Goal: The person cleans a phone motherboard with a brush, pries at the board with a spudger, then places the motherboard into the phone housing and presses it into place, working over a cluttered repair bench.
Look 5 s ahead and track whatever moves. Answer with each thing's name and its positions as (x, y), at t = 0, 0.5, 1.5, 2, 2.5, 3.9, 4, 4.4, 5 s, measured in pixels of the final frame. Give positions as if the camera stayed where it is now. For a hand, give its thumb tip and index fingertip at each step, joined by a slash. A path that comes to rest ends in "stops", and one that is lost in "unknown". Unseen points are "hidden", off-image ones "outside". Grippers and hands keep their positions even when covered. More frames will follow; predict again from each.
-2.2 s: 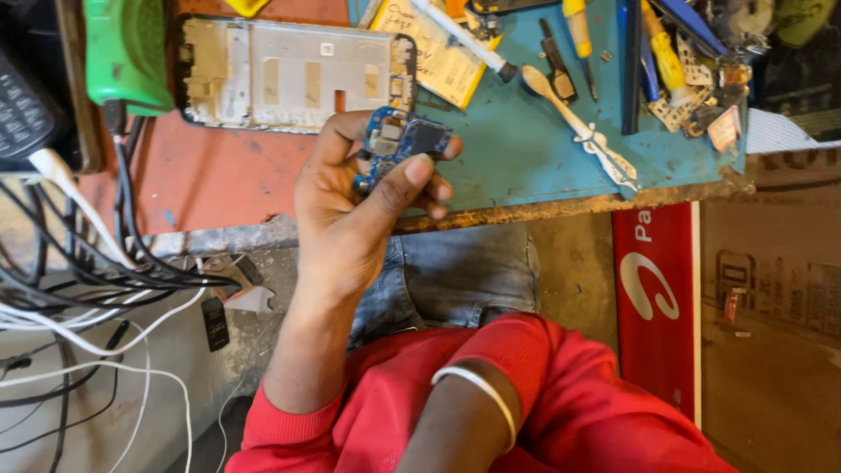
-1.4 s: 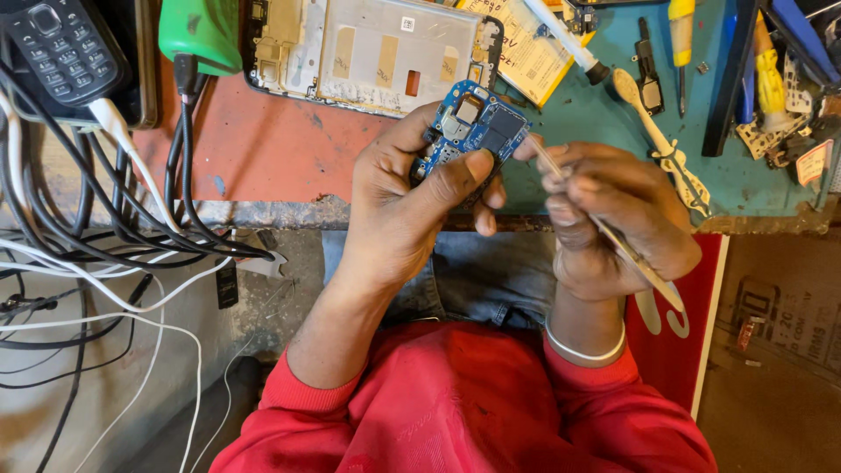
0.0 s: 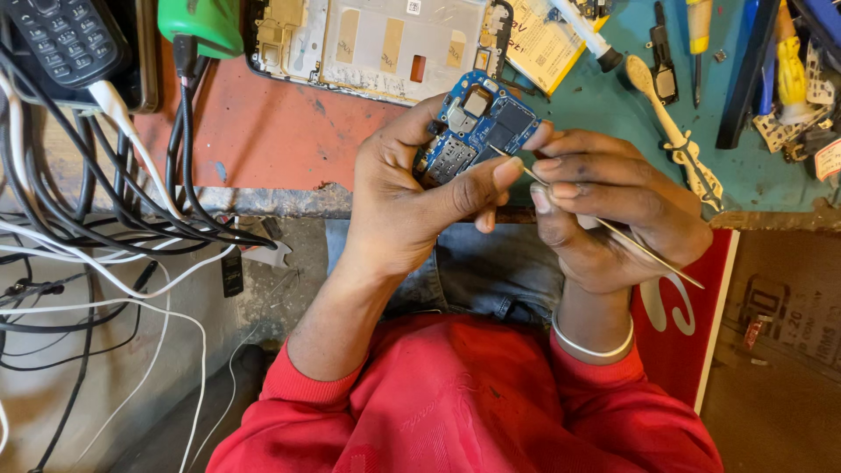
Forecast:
blue phone motherboard: (476, 129) (472, 125) (474, 126) (475, 130) (478, 127) (513, 130) (514, 131) (516, 134) (516, 142)
white toothbrush: (673, 131) (673, 131) (673, 131) (673, 131) (673, 131) (673, 131) (673, 131) (673, 131) (711, 123)
thin metal spudger: (598, 217) (649, 205) (605, 204) (642, 194) (691, 193) (657, 54) (657, 52) (659, 67) (659, 67)
left hand: (510, 166)/(513, 117) (490, 144)/(502, 120) (493, 162)/(498, 123) (483, 134)/(507, 139) (502, 155)/(502, 105) (519, 169)/(498, 104) (520, 169)/(500, 102) (525, 173)/(502, 106) (492, 134)/(515, 109)
right hand: (545, 211)/(573, 194) (605, 199)/(639, 182) (553, 176)/(581, 174) (600, 179)/(629, 168) (677, 183)/(685, 145) (671, 113)/(686, 93) (652, 131)/(655, 113) (627, 147)/(635, 125) (699, 145)/(739, 121)

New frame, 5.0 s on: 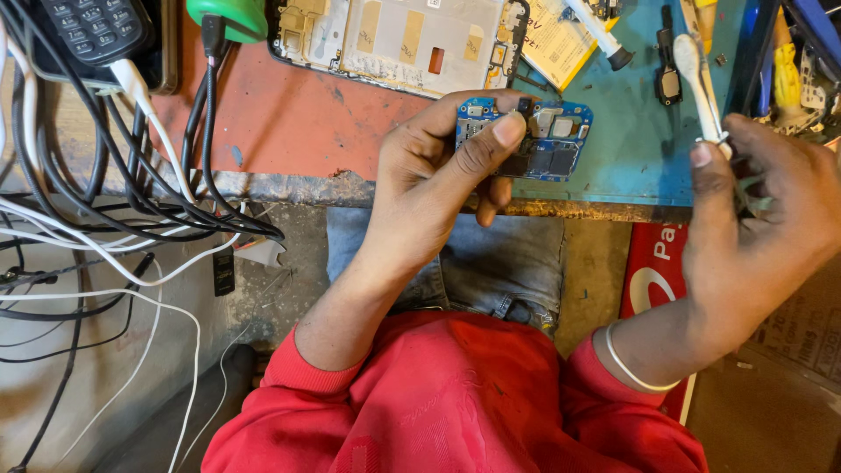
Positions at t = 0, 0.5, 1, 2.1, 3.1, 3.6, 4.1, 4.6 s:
blue phone motherboard: (526, 138) (524, 146) (526, 155) (524, 159) (535, 177) (545, 207) (667, 120) (618, 75)
white toothbrush: (711, 125) (625, 188) (560, 125) (725, 88) (753, 74) stops
left hand: (503, 129)/(524, 106) (507, 130)/(522, 125) (519, 136)/(525, 135) (508, 130)/(523, 138) (480, 134)/(524, 142) (506, 198)/(514, 191) (477, 178)/(476, 98) (491, 133)/outside
right hand: (699, 146)/(736, 124) (624, 219)/(644, 192) (570, 182)/(587, 145) (699, 129)/(742, 92) (562, 198)/(581, 183) (568, 195)/(521, 172) (697, 132)/(717, 82) (628, 100)/(687, 91)

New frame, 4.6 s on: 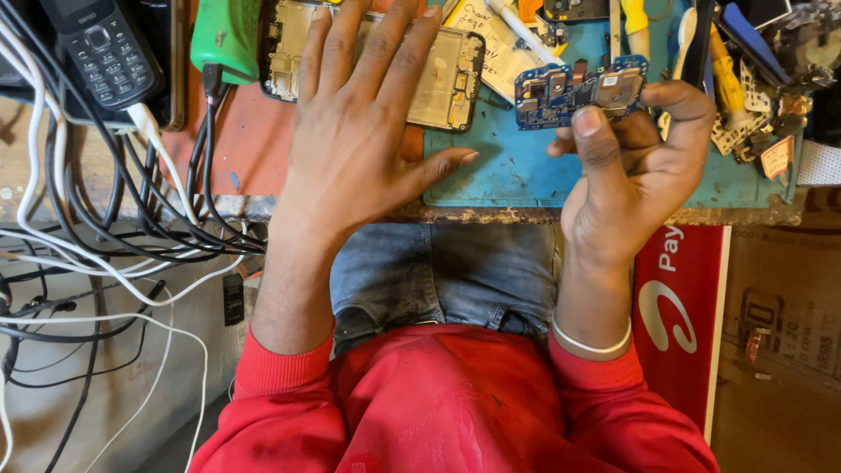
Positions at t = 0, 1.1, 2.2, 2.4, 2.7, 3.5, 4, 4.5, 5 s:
blue phone motherboard: (581, 93) (597, 78) (624, 122) (559, 109) (521, 99) (513, 118) (515, 116) (508, 119) (515, 141)
phone housing frame: (372, 68) (465, 115) (484, 140) (498, 148) (505, 153) (513, 161) (513, 171) (507, 172) (510, 191)
left hand: (470, 151)/(424, 14) (493, 236)/(420, 85) (498, 162)/(409, 19) (501, 174)/(429, 33) (503, 182)/(440, 42) (471, 186)/(462, 52) (468, 160)/(465, 64) (451, 141)/(463, 83) (464, 152)/(472, 94)
right hand: (592, 114)/(646, 104) (548, 164)/(648, 84) (650, 157)/(670, 123) (608, 141)/(630, 105) (575, 118)/(606, 91) (522, 174)/(587, 111) (530, 162)/(590, 115) (513, 170)/(578, 110) (568, 148)/(587, 112)

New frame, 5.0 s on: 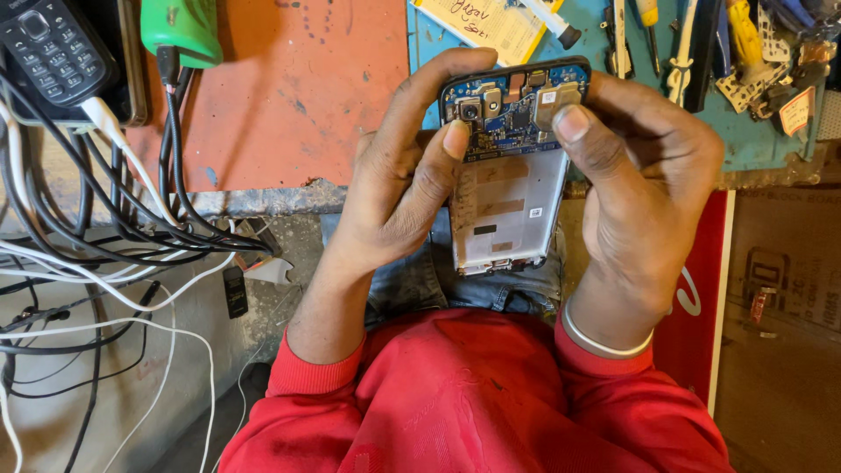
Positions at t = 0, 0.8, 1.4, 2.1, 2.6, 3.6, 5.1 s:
blue phone motherboard: (513, 113) (467, 139) (458, 143) (493, 124) (491, 123) hidden (510, 137)
phone housing frame: (510, 168) (470, 184) (467, 184) (488, 173) (487, 178) (461, 198) (502, 200)
left hand: (458, 129)/(463, 63) (466, 120)/(464, 109) (441, 130)/(447, 115) (508, 167)/(469, 103) (500, 164)/(472, 91) (398, 228)/(521, 131) (487, 217)/(427, 110)
right hand: (570, 117)/(590, 75) (521, 152)/(527, 128) (505, 156)/(514, 130) (544, 153)/(557, 125) (532, 149)/(544, 125) (656, 210)/(643, 177) (555, 164)/(612, 95)

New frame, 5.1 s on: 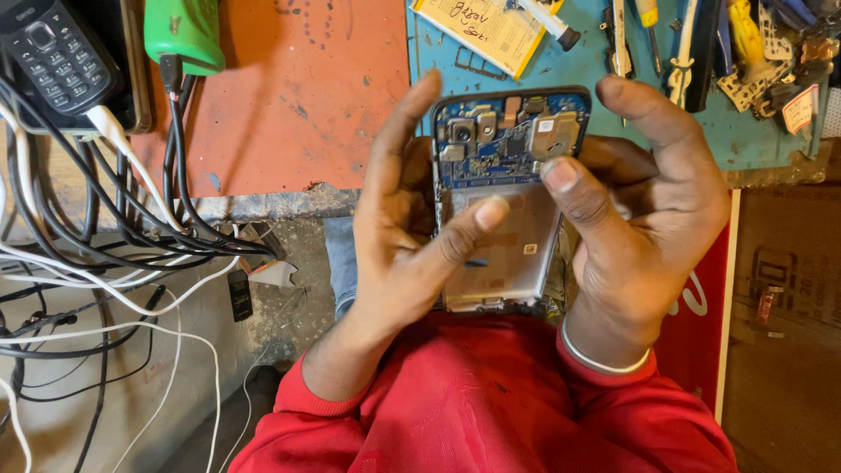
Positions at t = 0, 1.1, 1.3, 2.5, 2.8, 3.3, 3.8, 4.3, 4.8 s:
blue phone motherboard: (510, 139) (481, 154) (496, 166) (623, 72) (496, 110) stops
phone housing frame: (503, 202) (475, 228) (477, 236) (491, 240) (432, 231) (431, 220) (436, 219) (441, 219) (443, 219)
thin metal spudger: (620, 42) (620, 42) (620, 42) (620, 42) (620, 42) (620, 42) (589, 29) (584, 19) (565, 59)
left hand: (488, 219)/(427, 114) (472, 195)/(459, 116) (461, 186)/(470, 121) (462, 202)/(477, 138) (338, 160)/(423, 118) (339, 160)/(418, 103) (347, 150)/(428, 99) (349, 151)/(432, 99) (353, 153)/(435, 99)
right hand: (556, 165)/(612, 96) (506, 192)/(549, 100) (501, 198)/(532, 125) (674, 93)/(648, 98) (541, 112)/(545, 101) (634, 88)/(650, 63) (642, 87)/(640, 63) (628, 59)/(628, 42) (695, 5)/outside

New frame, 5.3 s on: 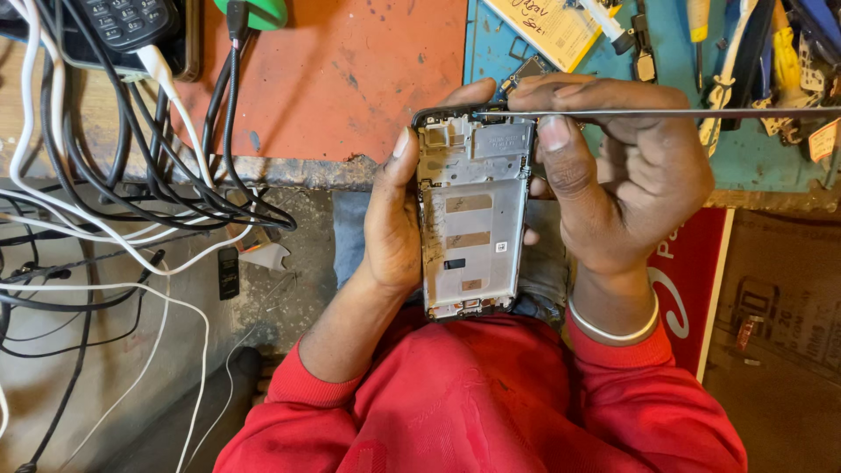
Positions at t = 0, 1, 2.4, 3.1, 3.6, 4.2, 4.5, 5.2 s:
phone housing frame: (474, 213) (489, 225) (492, 238) stops
thin metal spudger: (657, 113) (609, 75) (675, 181) (652, 228) (650, 231) (646, 228) (653, 229) (656, 231)
left hand: (399, 130)/(483, 95) (475, 157)/(500, 127) (483, 173)/(507, 143) (487, 189)/(504, 150) (485, 184)/(501, 150) (500, 185)/(508, 149) (496, 185)/(509, 155) (496, 177)/(513, 151)
right hand: (557, 120)/(575, 99) (570, 91)/(587, 85) (573, 164)/(603, 148) (555, 200)/(590, 168) (561, 192)/(594, 170) (564, 189)/(593, 171) (570, 190)/(598, 176) (571, 189)/(608, 181)

